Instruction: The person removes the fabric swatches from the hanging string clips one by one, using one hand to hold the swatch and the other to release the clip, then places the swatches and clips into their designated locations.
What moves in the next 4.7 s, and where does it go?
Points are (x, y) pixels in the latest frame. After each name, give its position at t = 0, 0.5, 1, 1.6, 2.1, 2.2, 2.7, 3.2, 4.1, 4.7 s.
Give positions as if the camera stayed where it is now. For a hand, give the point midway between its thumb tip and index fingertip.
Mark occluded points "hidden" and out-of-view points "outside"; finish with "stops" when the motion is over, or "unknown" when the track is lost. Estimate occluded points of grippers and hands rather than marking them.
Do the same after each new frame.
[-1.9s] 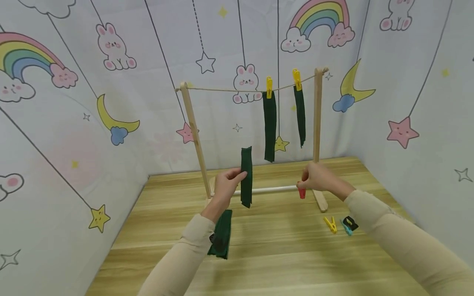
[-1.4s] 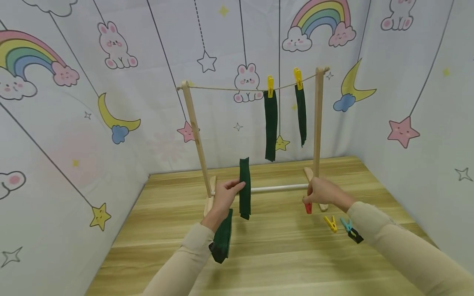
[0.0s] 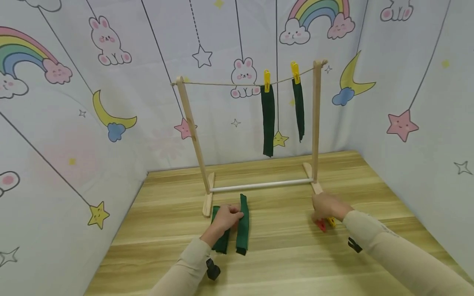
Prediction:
green fabric swatch: (243, 224) (240, 229) (239, 230) (237, 231) stops
left hand: (238, 214) (234, 219) (233, 219) (232, 218) (232, 217) (232, 217) (231, 217) (230, 213) (228, 179) (240, 149)
right hand: (311, 215) (313, 214) (313, 211) (313, 211) (313, 214) (314, 213) (313, 213) (312, 207) (312, 160) (312, 116)

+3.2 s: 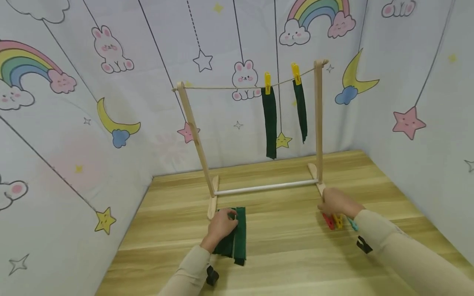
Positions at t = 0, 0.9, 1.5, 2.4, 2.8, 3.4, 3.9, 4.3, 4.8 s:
left hand: (234, 216) (231, 181) (243, 151) (256, 126) (260, 122) (263, 117) (266, 119) stops
right hand: (317, 208) (315, 161) (314, 116) (282, 80) (267, 72) (261, 75) (260, 78) (262, 81) (264, 81)

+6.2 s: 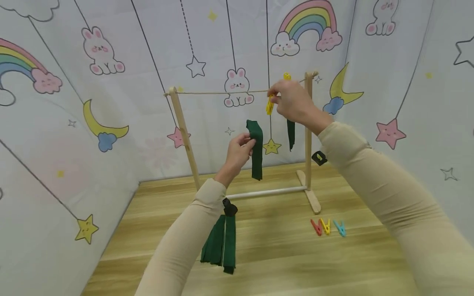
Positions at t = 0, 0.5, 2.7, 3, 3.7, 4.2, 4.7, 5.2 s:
green fabric swatch: (257, 148) (253, 166) (251, 240) (251, 242) (250, 244) (246, 247) stops
yellow clothespin: (270, 104) (298, 133) hidden (350, 226) stops
left hand: (252, 139) (248, 156) (243, 216) (240, 218) (245, 222) (242, 226) stops
right hand: (268, 100) (290, 132) unknown

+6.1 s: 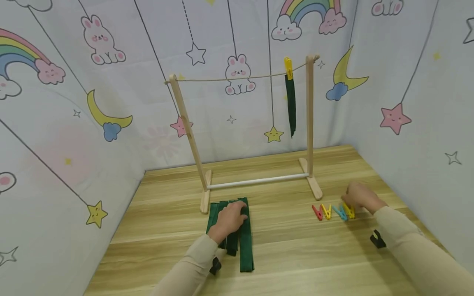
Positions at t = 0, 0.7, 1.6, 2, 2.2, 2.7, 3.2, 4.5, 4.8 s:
left hand: (244, 209) (251, 176) (263, 123) (273, 113) (277, 114) (286, 107) (289, 106) (288, 110) (286, 109)
right hand: (340, 198) (335, 167) (319, 100) (305, 68) (294, 59) (286, 57) (283, 62) (282, 66) (282, 68)

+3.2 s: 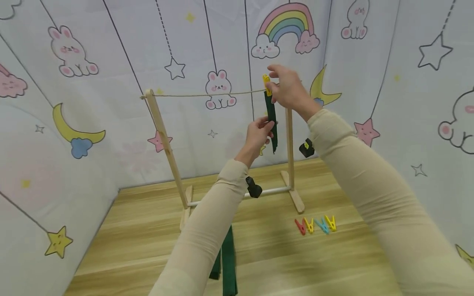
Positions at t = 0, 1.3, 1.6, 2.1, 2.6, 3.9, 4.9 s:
narrow green fabric swatch: (273, 122) (272, 125) (270, 125) (269, 126) (264, 127) (243, 163) (246, 201)
yellow clothespin: (267, 85) (268, 87) (267, 89) (263, 81) (266, 72) (284, 141) (329, 189)
left hand: (270, 120) (268, 123) (266, 123) (265, 124) (260, 126) (238, 161) (240, 196)
right hand: (262, 78) (261, 82) (261, 83) (258, 75) (260, 68) (277, 137) (322, 186)

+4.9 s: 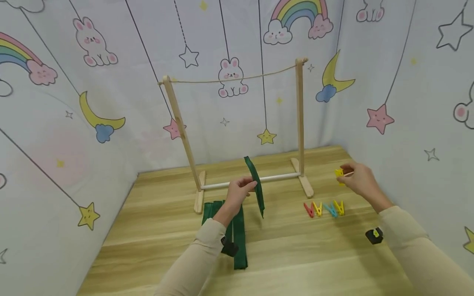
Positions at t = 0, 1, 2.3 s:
narrow green fabric swatch: (258, 186) (257, 220) hidden
yellow clothespin: (340, 175) (352, 206) hidden
left hand: (252, 181) (251, 209) unknown
right hand: (332, 173) (348, 203) unknown

